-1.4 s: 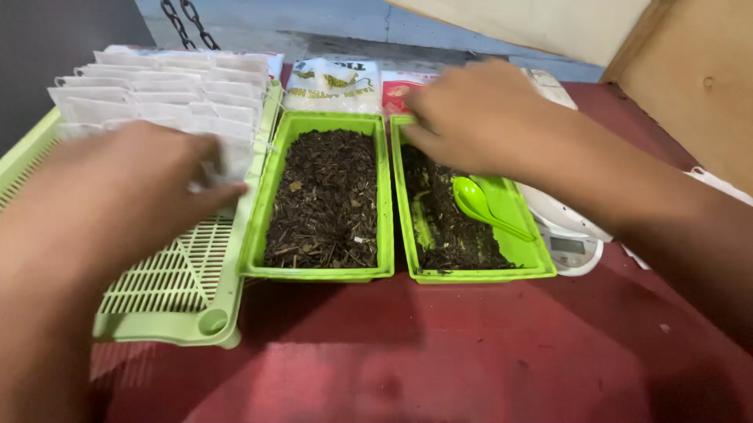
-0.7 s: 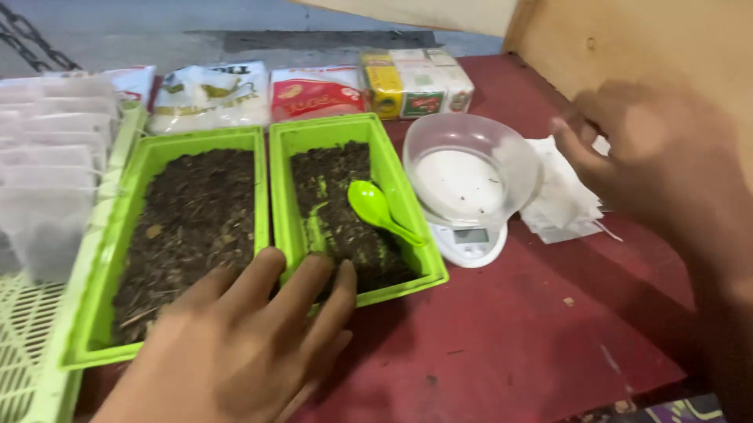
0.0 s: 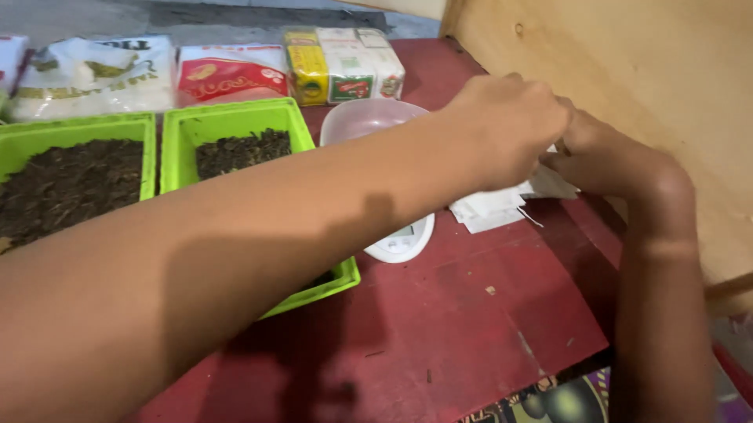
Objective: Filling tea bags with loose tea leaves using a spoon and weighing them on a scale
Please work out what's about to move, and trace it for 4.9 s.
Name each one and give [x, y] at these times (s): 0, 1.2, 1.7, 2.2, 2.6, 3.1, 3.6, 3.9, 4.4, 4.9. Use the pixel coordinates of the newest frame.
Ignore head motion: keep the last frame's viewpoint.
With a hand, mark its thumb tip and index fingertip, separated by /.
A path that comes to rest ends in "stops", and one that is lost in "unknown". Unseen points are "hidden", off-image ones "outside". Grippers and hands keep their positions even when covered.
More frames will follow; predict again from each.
green plastic spoon: hidden hidden hidden [274, 149] [253, 121] [234, 135] [231, 132] [230, 129] [226, 126] hidden
white drawstring tea bag: [548, 170] [282, 173] [97, 246] [93, 253] [134, 235] [67, 236] [83, 244] [85, 243] [93, 247] [107, 251]
left hand: [517, 140]/[544, 130] [264, 113]/[230, 112] outside [58, 231]/outside [109, 217]/[133, 180] [21, 198]/[70, 156] [38, 205]/[93, 172] [42, 206]/[96, 173] [52, 206]/[95, 192] [67, 209]/[111, 195]
right hand: [548, 155]/[526, 129] [463, 147]/[450, 117] [294, 243]/[312, 220] [281, 110]/[245, 109] [265, 90]/[234, 116] [267, 117]/[244, 122] [257, 132]/[224, 132] [236, 166]/[216, 160] [232, 119]/[233, 116] [222, 184]/[221, 160]

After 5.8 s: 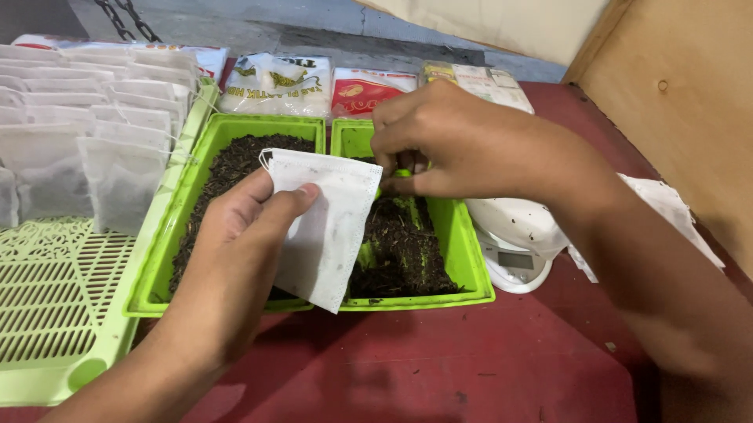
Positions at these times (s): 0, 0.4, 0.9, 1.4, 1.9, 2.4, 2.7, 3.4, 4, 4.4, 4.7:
green plastic spoon: hidden hidden [389, 146] [418, 148] [423, 180] [439, 185] [408, 149] [402, 153] [422, 209] [410, 155] [403, 144]
right hand: [387, 188]/[396, 178] [404, 138]/[411, 132] [415, 133]/[408, 135] [467, 153]/[457, 149] [471, 183]/[488, 193] [466, 171]/[482, 172] [448, 143]/[446, 143] [447, 138]/[419, 142] [480, 198]/[462, 213] [440, 144]/[451, 143] [436, 125]/[430, 121]

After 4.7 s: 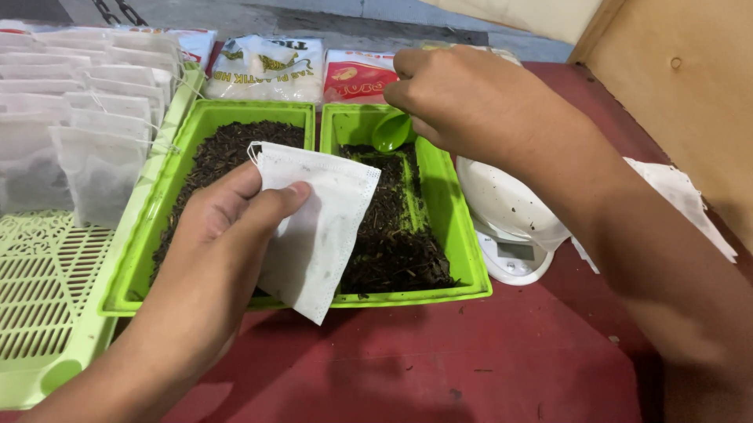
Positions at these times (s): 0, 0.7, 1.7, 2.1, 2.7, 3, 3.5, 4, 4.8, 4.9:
green plastic spoon: [398, 129] [400, 139] [405, 207] [410, 131] [387, 163] [395, 193] [394, 136] [410, 215] [410, 185] [414, 204]
right hand: [432, 108]/[426, 104] [460, 126]/[454, 133] [444, 206]/[445, 196] [433, 139]/[439, 122] [414, 163]/[417, 164] [423, 188]/[425, 190] [418, 155]/[414, 132] [445, 220]/[430, 203] [448, 184]/[440, 172] [455, 200]/[445, 187]

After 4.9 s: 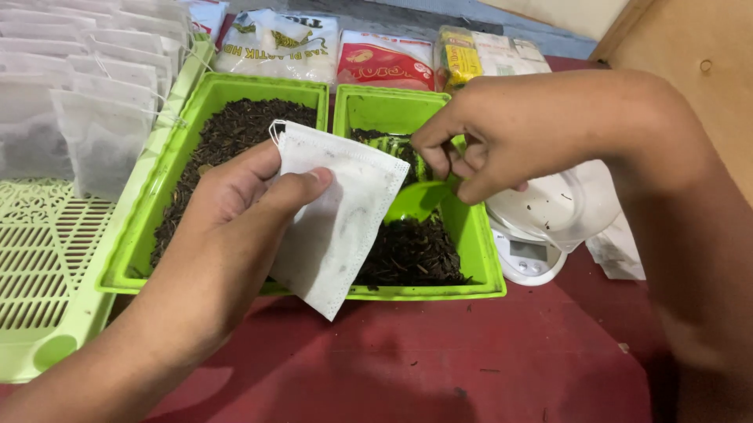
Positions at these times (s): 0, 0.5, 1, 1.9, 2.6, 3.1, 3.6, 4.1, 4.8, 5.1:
green plastic spoon: [431, 195] [432, 121] [452, 208] [433, 218] [439, 204] [431, 226] [405, 229] [413, 236] [476, 223] [477, 212]
white drawstring tea bag: [337, 217] [335, 217] [334, 217] [333, 216] [335, 216] [335, 217] [335, 221] [321, 220] [344, 246] [357, 183]
left hand: [324, 176]/[355, 169] [322, 174]/[351, 176] [323, 174]/[343, 184] [323, 173]/[350, 174] [323, 173]/[352, 166] [321, 175]/[349, 172] [322, 181]/[351, 173] [301, 173]/[331, 167] [336, 208]/[362, 211] [371, 153]/[349, 176]
right hand: [475, 193]/[466, 179] [472, 125]/[470, 115] [493, 203]/[491, 199] [470, 212]/[461, 214] [483, 178]/[463, 188] [465, 197]/[487, 200] [443, 197]/[454, 198] [426, 221]/[450, 211] [490, 217]/[510, 211] [508, 204]/[531, 202]

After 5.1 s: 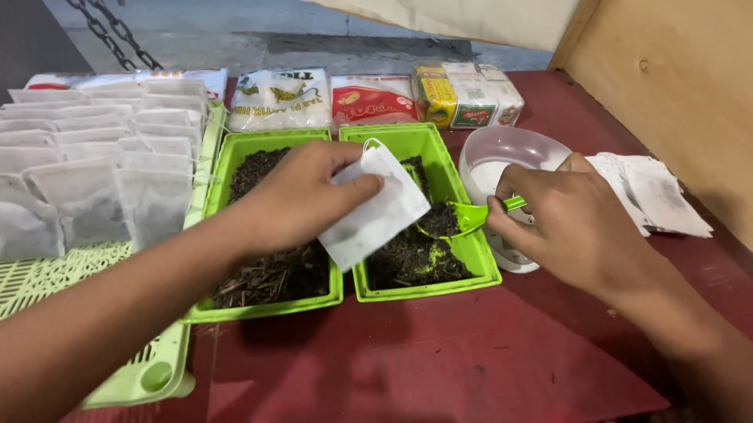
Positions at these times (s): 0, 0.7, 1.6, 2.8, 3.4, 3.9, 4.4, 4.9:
green plastic spoon: [468, 216] [481, 199] [482, 193] [472, 202] [480, 191] [465, 176] [483, 151] [428, 201]
white drawstring tea bag: [372, 207] [385, 205] [387, 170] [404, 207] [423, 206] [414, 202] [394, 174] [380, 168]
left hand: [379, 183]/[364, 202] [394, 190]/[402, 189] [378, 190]/[377, 165] [421, 253]/[407, 206] [436, 245]/[435, 204] [411, 185]/[410, 156] [380, 152]/[372, 151] [377, 155]/[351, 141]
right hand: [491, 206]/[509, 202] [505, 190]/[525, 193] [508, 183]/[519, 186] [485, 190]/[503, 199] [478, 181]/[506, 194] [496, 185]/[482, 155] [529, 158]/[516, 135] [464, 211]/[443, 189]

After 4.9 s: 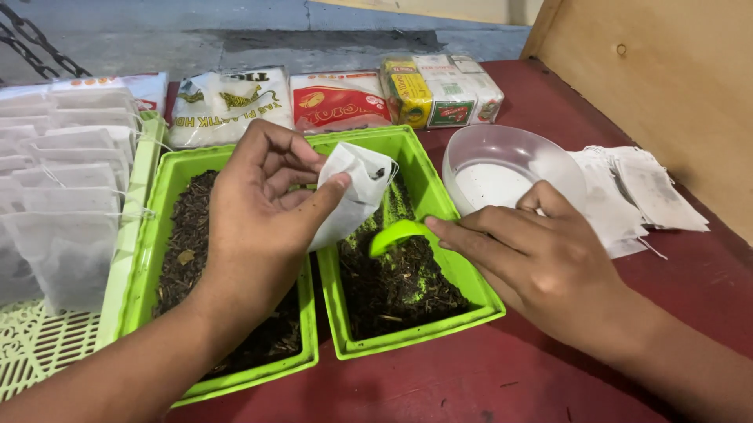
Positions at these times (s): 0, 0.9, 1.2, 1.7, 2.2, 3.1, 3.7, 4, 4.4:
green plastic spoon: [412, 231] [386, 235] [403, 267] [427, 273] [460, 221] [492, 192] [482, 199] [489, 195] [484, 189]
white drawstring tea bag: [349, 194] [339, 180] [342, 184] [357, 212] [361, 214] [381, 253] stops
left hand: [344, 179]/[310, 163] [323, 150]/[324, 150] [321, 149]/[321, 153] [356, 167]/[353, 183] [354, 171]/[366, 191] [387, 206]/[364, 248] [394, 213]/[417, 196] [394, 219]/[414, 176] [392, 220]/[416, 176]
right hand: [456, 239]/[429, 217] [431, 257]/[404, 228] [455, 256]/[420, 251] [443, 247]/[449, 259] [478, 189]/[486, 204] [534, 159]/[526, 174] [513, 168]/[513, 186] [520, 159]/[519, 177] [522, 155]/[518, 173]

